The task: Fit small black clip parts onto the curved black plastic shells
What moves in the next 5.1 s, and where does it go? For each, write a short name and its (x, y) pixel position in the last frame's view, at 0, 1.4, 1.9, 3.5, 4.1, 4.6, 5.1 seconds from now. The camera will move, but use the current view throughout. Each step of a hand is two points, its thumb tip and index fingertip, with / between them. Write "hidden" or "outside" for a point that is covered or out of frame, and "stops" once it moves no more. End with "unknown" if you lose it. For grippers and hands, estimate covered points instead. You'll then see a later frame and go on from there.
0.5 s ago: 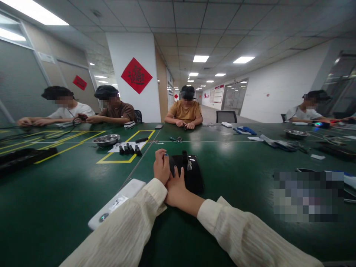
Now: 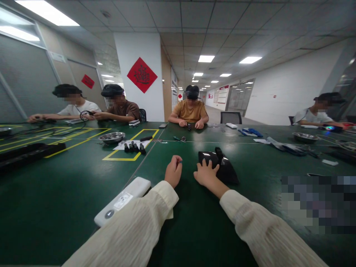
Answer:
curved black plastic shell: (220, 169) (265, 162) (265, 162) hidden (227, 155) (205, 190) (203, 192)
small black clip part: (220, 155) (272, 148) hidden (164, 176) stops
left hand: (180, 163)/(181, 162) (182, 167)/(186, 170) (181, 166)/(185, 168) (187, 172)/(190, 167) (185, 169)/(188, 165) (186, 170)/(190, 167) (188, 171)/(191, 168)
right hand: (196, 172)/(198, 165) (261, 153)/(261, 149) unknown

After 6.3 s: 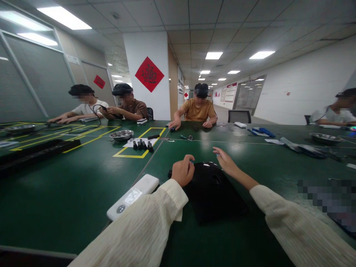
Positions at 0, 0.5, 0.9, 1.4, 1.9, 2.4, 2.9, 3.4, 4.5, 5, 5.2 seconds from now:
curved black plastic shell: (210, 191) (210, 191) (210, 191) (210, 191) (210, 191) (210, 191) (210, 191) (210, 191) (210, 191) (211, 181) (207, 166)
small black clip part: (170, 174) (185, 167) (195, 163) (205, 159) (215, 166) (214, 171) (214, 172) (214, 172) hidden (217, 167) (217, 161)
left hand: (191, 163)/(193, 161) (186, 158)/(188, 157) (185, 160)/(188, 159) (182, 159)/(183, 156) (183, 159)/(185, 157) (187, 161)/(190, 159) (192, 163)/(194, 162) (194, 164)/(197, 164) (182, 155)/(185, 164) (170, 152)/(176, 159) unknown
right hand: (218, 156)/(212, 148) (182, 183)/(177, 181) (178, 177)/(170, 177) (210, 153)/(202, 144) (217, 168)/(207, 163) (211, 155)/(212, 152) (221, 169)/(217, 168) (223, 165)/(218, 158) (198, 153)/(202, 149) (215, 157)/(213, 159) (218, 153)/(214, 155)

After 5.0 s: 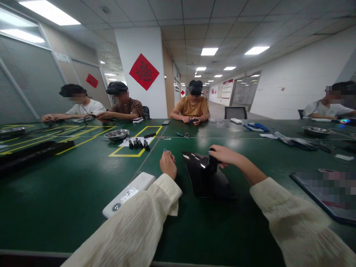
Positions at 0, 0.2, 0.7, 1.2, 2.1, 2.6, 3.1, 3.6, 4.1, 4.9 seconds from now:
curved black plastic shell: (206, 177) (202, 162) (199, 162) (193, 164) stops

